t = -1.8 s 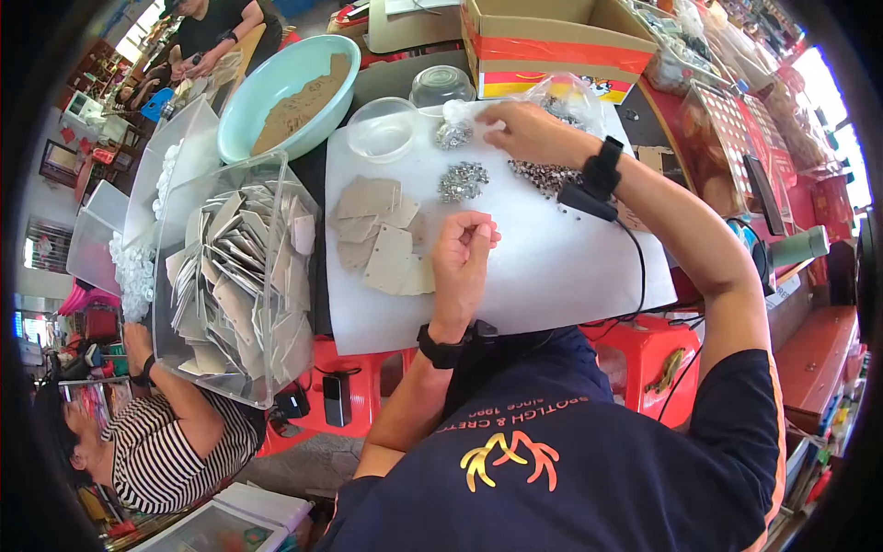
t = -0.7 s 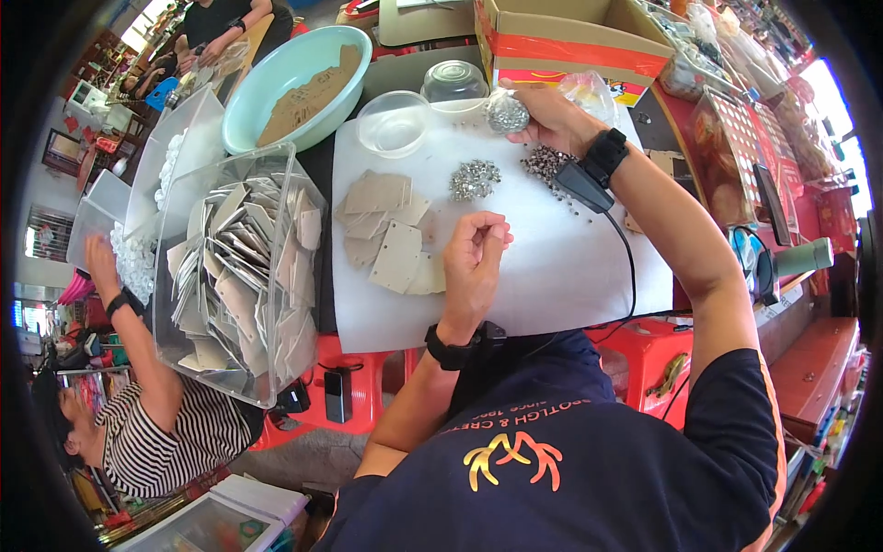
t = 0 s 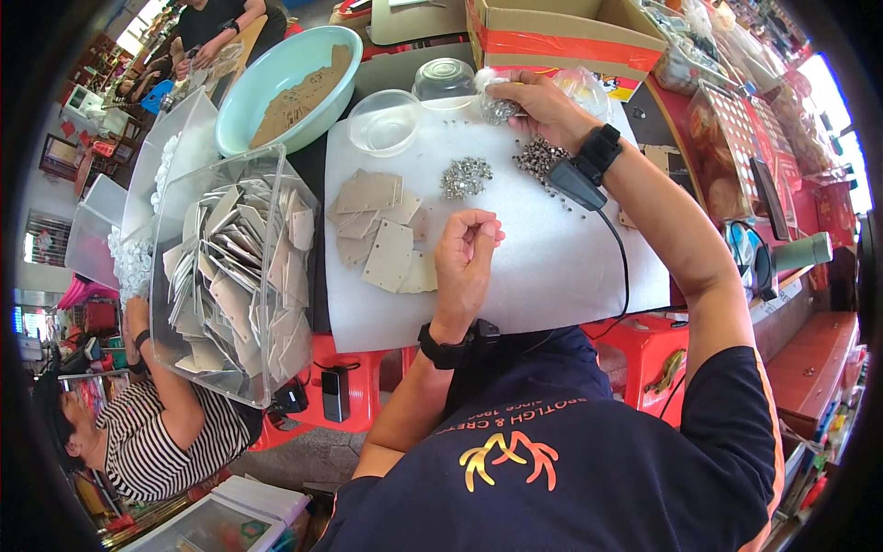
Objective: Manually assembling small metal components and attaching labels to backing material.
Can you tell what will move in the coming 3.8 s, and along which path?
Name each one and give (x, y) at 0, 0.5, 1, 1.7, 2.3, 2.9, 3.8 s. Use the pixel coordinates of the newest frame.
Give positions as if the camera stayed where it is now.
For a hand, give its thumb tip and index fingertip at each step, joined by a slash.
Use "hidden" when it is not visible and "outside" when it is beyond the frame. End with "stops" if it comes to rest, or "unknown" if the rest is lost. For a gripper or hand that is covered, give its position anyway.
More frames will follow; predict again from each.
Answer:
small knotted clear plastic bag of metal rivets: (498, 102) (489, 116) (487, 100) (482, 89) stops
right hand: (492, 76)/(493, 93) (495, 93)/(498, 94) (494, 89)/(502, 85) (465, 127)/(446, 120) (464, 123)/(460, 121) (483, 127)/(477, 126) (487, 175)/(464, 164)

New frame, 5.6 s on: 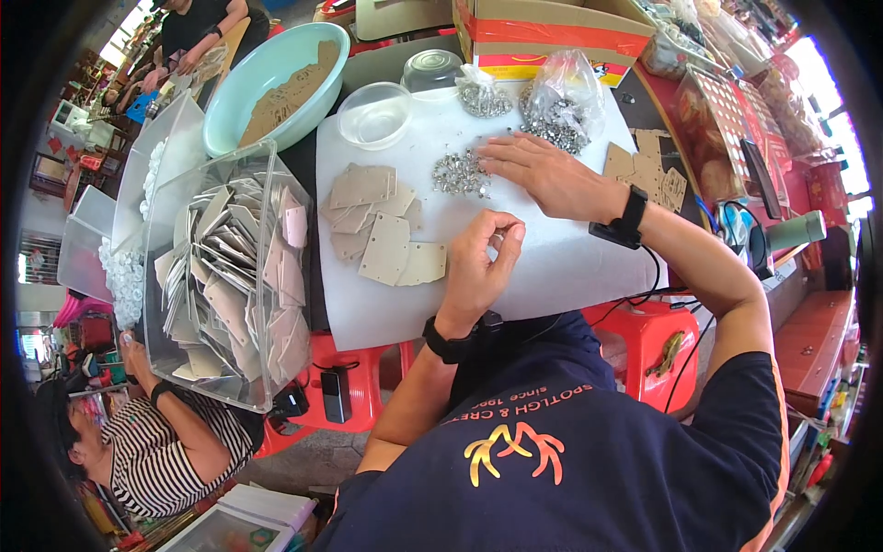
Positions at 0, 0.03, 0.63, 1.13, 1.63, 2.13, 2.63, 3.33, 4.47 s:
right hand: (526, 192)/(486, 168) (523, 189)/(485, 166) (526, 206)/(485, 192) (503, 188)/(467, 167) (521, 218)/(482, 202) (527, 130)/(523, 124) (513, 127)/(517, 125) (482, 135)/(487, 132) (466, 133)/(465, 131)

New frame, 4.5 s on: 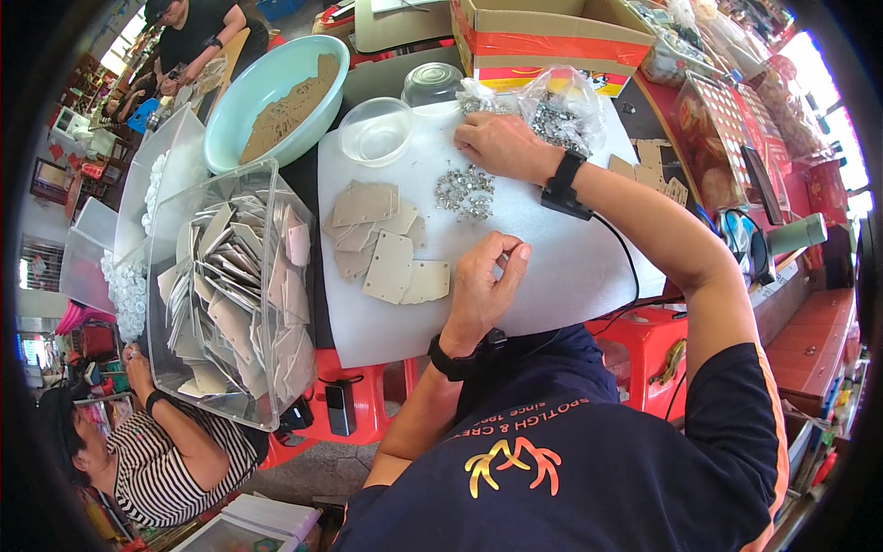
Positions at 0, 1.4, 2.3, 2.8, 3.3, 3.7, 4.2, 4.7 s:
right hand: (467, 147)/(467, 145) (468, 157)/(457, 157) (486, 173)/(489, 166) (494, 187)/(495, 180) (534, 164)/(535, 157) (590, 185)/(590, 180) (582, 218)/(586, 213) (571, 210)/(573, 205)

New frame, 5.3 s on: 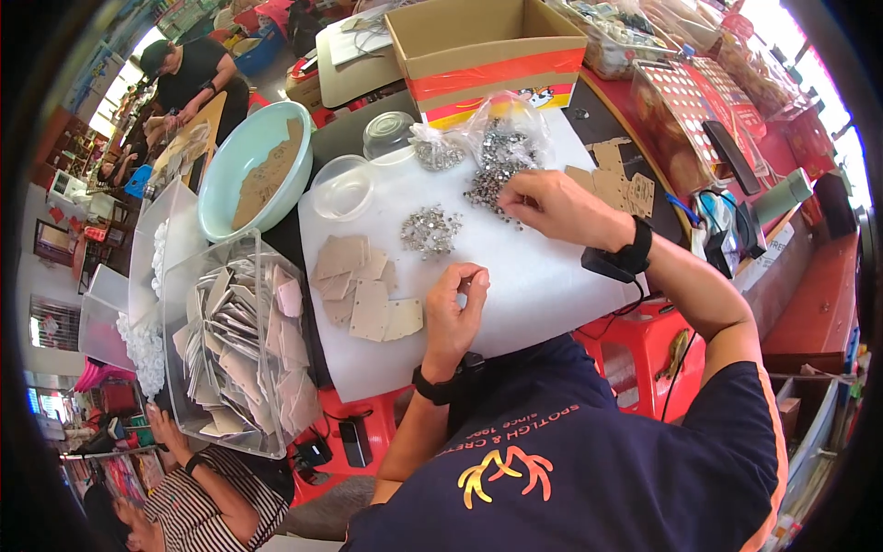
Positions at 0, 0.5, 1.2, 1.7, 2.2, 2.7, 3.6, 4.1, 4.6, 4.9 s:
small knotted clear plastic bag of metal rivets: (439, 149) (435, 147) (433, 141) (429, 150) (430, 128) (429, 143) (423, 146) stops
right hand: (510, 210)/(507, 203) (442, 135)/(442, 128) (426, 115)/(431, 129) (432, 143)/(442, 128) (429, 114)/(447, 133) (430, 135)/(436, 118) (455, 160)/(450, 144) (443, 225)/(437, 220) (451, 227)/(446, 223) (462, 229)/(454, 226)

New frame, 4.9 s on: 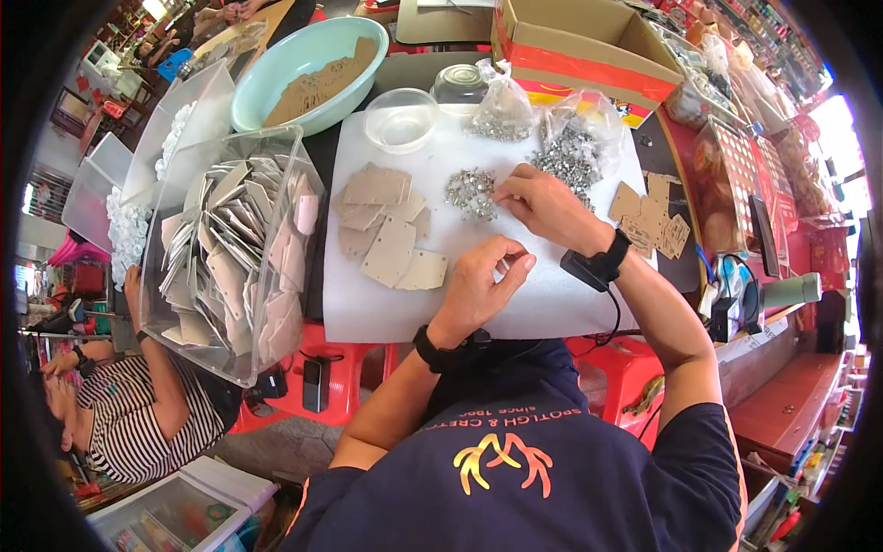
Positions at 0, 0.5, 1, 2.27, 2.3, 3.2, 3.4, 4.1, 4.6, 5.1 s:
left hand: (529, 262)/(521, 258) (530, 262)/(522, 258) (528, 261)/(521, 257) (529, 259)/(522, 257) (529, 259)/(522, 257) (527, 258)/(521, 257) (527, 257)/(521, 256) (526, 257)/(522, 253) (523, 258)/(520, 254) (462, 434)/(457, 454)
right hand: (509, 203)/(502, 198) (523, 205)/(517, 199) (508, 206)/(508, 199) (476, 167)/(481, 166) (476, 166)/(481, 165) (480, 174)/(480, 171) (480, 175)/(479, 170) (476, 198)/(472, 194) (503, 173)/(495, 167) (538, 193)/(537, 188)

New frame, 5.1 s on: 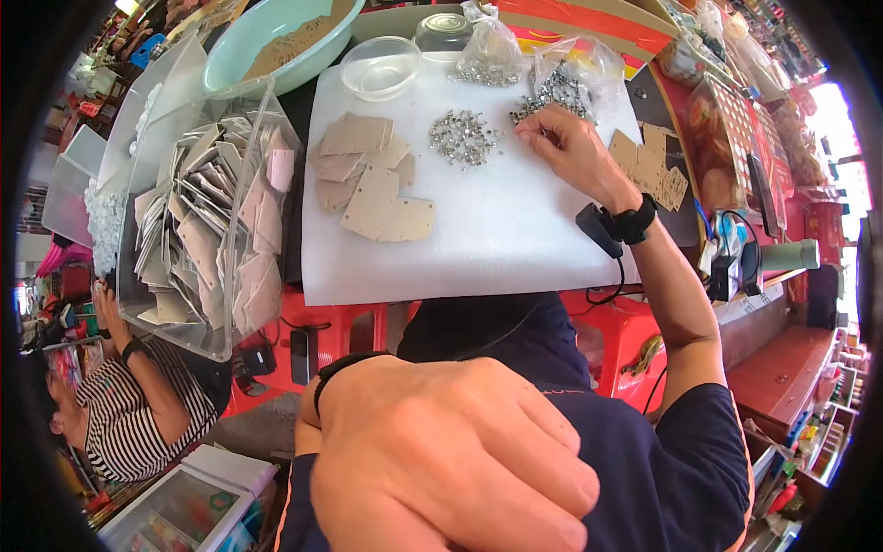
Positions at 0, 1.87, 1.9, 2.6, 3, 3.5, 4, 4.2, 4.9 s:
left hand: (461, 402)/(457, 428) (513, 239)/(512, 230) (514, 241)/(513, 232) (520, 263)/(516, 248) (520, 265)/(516, 250) (514, 254)/(516, 241) (503, 233)/(502, 228) (523, 214)/(510, 211) (476, 132)/(477, 132)
right hand: (529, 139)/(526, 134) (500, 169)/(484, 162) (502, 169)/(485, 162) (501, 162)/(492, 152) (502, 165)/(491, 158) (490, 167)/(465, 158) (508, 176)/(499, 164) (506, 166)/(497, 157) (501, 152)/(490, 151)

